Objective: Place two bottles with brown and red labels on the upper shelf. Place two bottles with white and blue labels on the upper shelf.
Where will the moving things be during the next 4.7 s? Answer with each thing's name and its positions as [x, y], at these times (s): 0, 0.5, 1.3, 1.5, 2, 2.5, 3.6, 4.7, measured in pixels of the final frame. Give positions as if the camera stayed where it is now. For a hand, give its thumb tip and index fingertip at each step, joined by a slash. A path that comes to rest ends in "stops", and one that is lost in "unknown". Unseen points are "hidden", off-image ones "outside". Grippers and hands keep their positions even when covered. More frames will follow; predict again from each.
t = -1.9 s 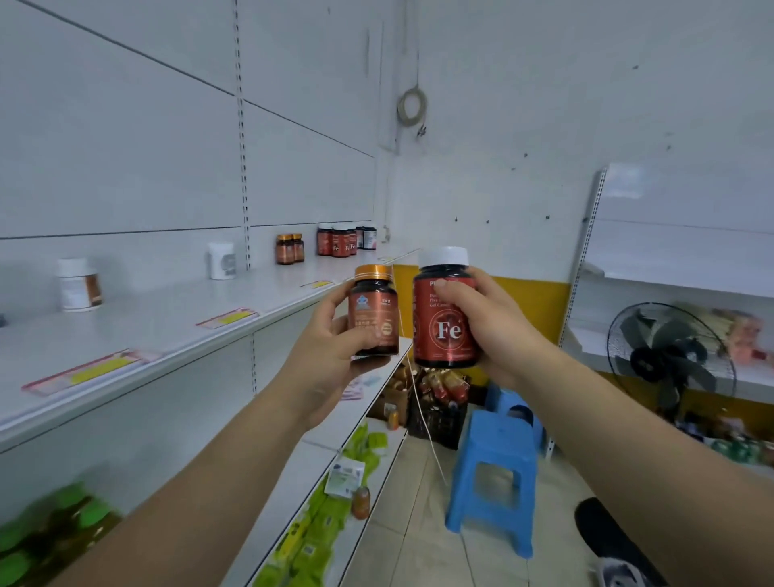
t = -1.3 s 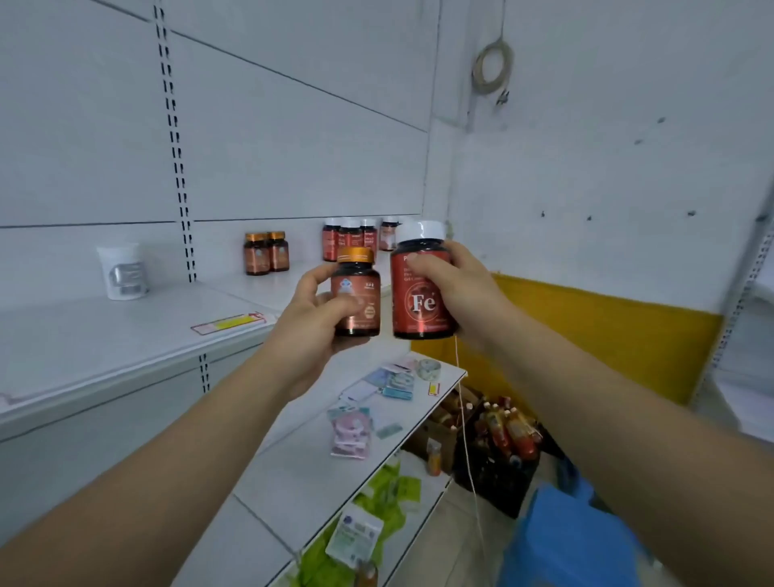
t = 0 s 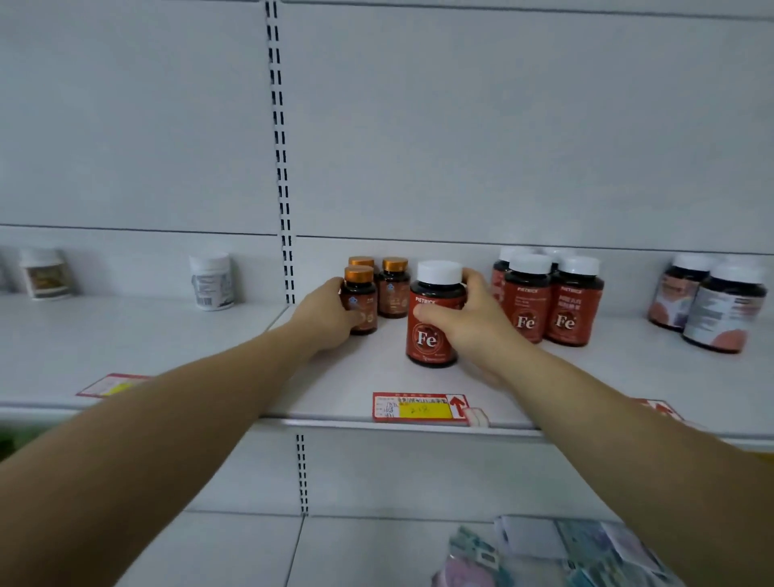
red Fe bottle with white cap: [435, 313] [483, 326] [565, 323] [564, 321] [529, 361] hidden hidden hidden
left hand: [362, 311]/[350, 284] [380, 311]/[347, 284] [458, 362]/[434, 337] [459, 363]/[435, 338] [329, 346]/[322, 307] outside outside outside
right hand: [413, 310]/[440, 269] [457, 317]/[484, 278] [533, 311]/[552, 281] [532, 310]/[551, 281] [358, 268]/[387, 226] outside outside outside

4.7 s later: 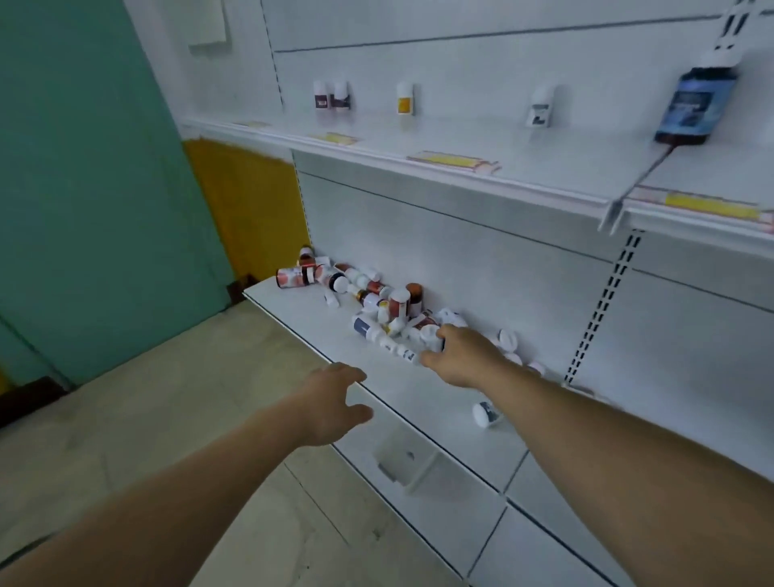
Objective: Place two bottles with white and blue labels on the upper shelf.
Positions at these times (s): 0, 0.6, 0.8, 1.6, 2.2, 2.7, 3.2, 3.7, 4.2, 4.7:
white bottle with blue and gold label: [365, 327] [365, 327] [365, 327] [273, 265] [159, 125] [165, 84] [277, 135] outside hidden outside
wide white jar with grey-white label: hidden [428, 337] [428, 337] [323, 277] [228, 119] [210, 46] [347, 111] hidden hidden outside
left hand: [374, 405]/[367, 369] [356, 331]/[367, 309] [360, 329]/[375, 310] [276, 265]/[289, 244] [153, 121]/[178, 86] [170, 113]/[180, 27] [269, 172]/[291, 83] unknown
right hand: [415, 353]/[437, 333] [412, 330]/[433, 316] [419, 344]/[427, 319] [322, 279]/[325, 272] [233, 99]/[211, 119] outside/[207, 48] [310, 79]/[354, 94] unknown

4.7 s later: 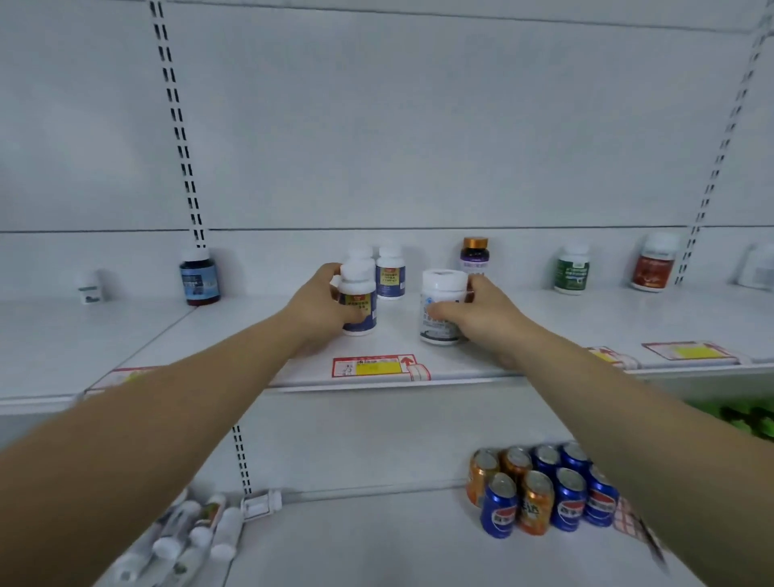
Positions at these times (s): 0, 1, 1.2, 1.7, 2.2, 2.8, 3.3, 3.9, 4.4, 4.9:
white bottle with blue and gold label: [356, 298] [363, 279] stops
wide white jar with grey-white label: [443, 307] [441, 288] [459, 277] [751, 302] outside outside outside outside outside outside
left hand: [363, 311]/[352, 269] [365, 282]/[329, 248] [411, 295]/[394, 268] [731, 334]/[677, 287] outside outside outside outside outside outside
right hand: [423, 305]/[440, 281] [428, 295]/[447, 249] [445, 281]/[461, 245] [736, 301]/[743, 270] outside outside outside outside outside outside

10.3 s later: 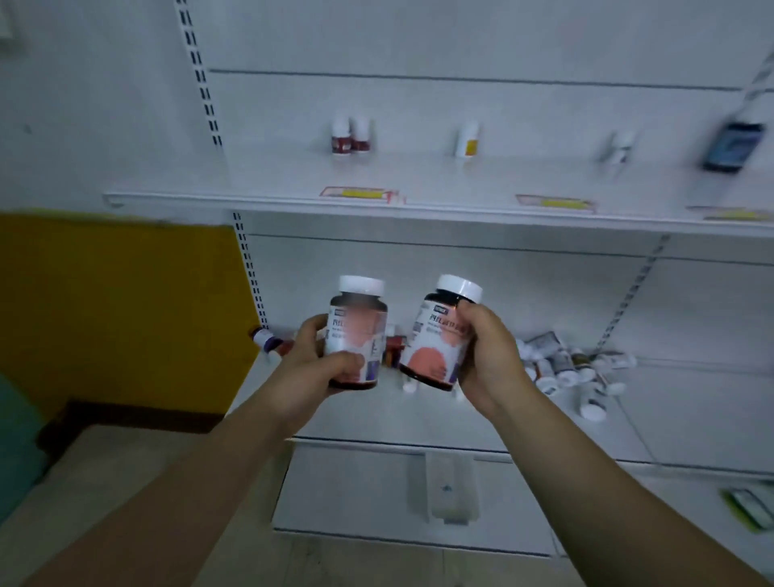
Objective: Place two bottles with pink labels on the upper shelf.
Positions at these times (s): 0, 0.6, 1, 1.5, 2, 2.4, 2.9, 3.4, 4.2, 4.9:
dark bottle with pink label: [357, 333] outside outside outside hidden outside outside outside outside outside
dark bottle with pink label: [441, 333] outside hidden hidden hidden hidden hidden hidden outside outside
left hand: [358, 360]/[344, 317] outside outside outside unknown
right hand: [451, 310]/[440, 304] outside unknown

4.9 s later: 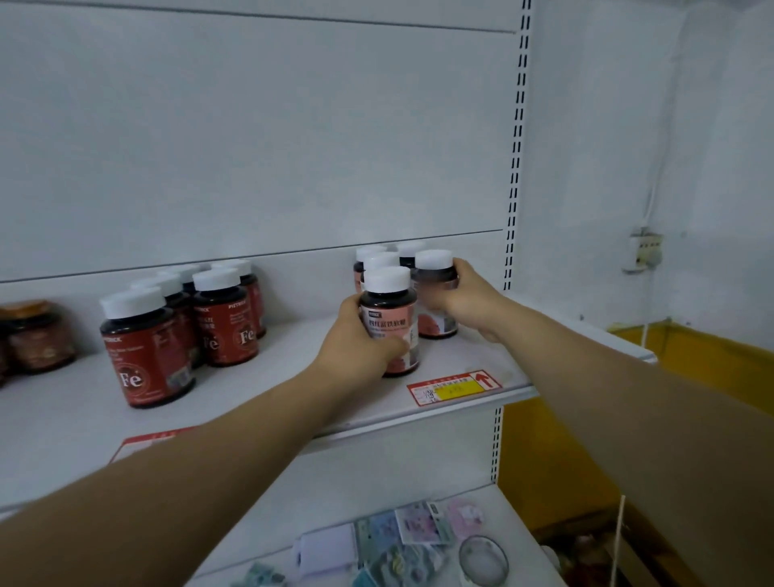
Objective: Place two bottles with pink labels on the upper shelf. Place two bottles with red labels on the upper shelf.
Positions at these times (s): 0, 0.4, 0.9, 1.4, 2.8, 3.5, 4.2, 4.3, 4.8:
dark bottle with pink label: [389, 322] [390, 312] [393, 309] [358, 324] hidden hidden hidden hidden hidden
dark bottle with pink label: [435, 294] [431, 288] [429, 289] [393, 325] hidden hidden hidden hidden hidden
left hand: [401, 343]/[376, 295] [406, 330]/[382, 296] [414, 327]/[382, 287] [224, 309]/[225, 265] unknown
right hand: [421, 299]/[422, 271] [412, 295]/[430, 258] [426, 289]/[437, 245] [236, 198]/[265, 181] unknown

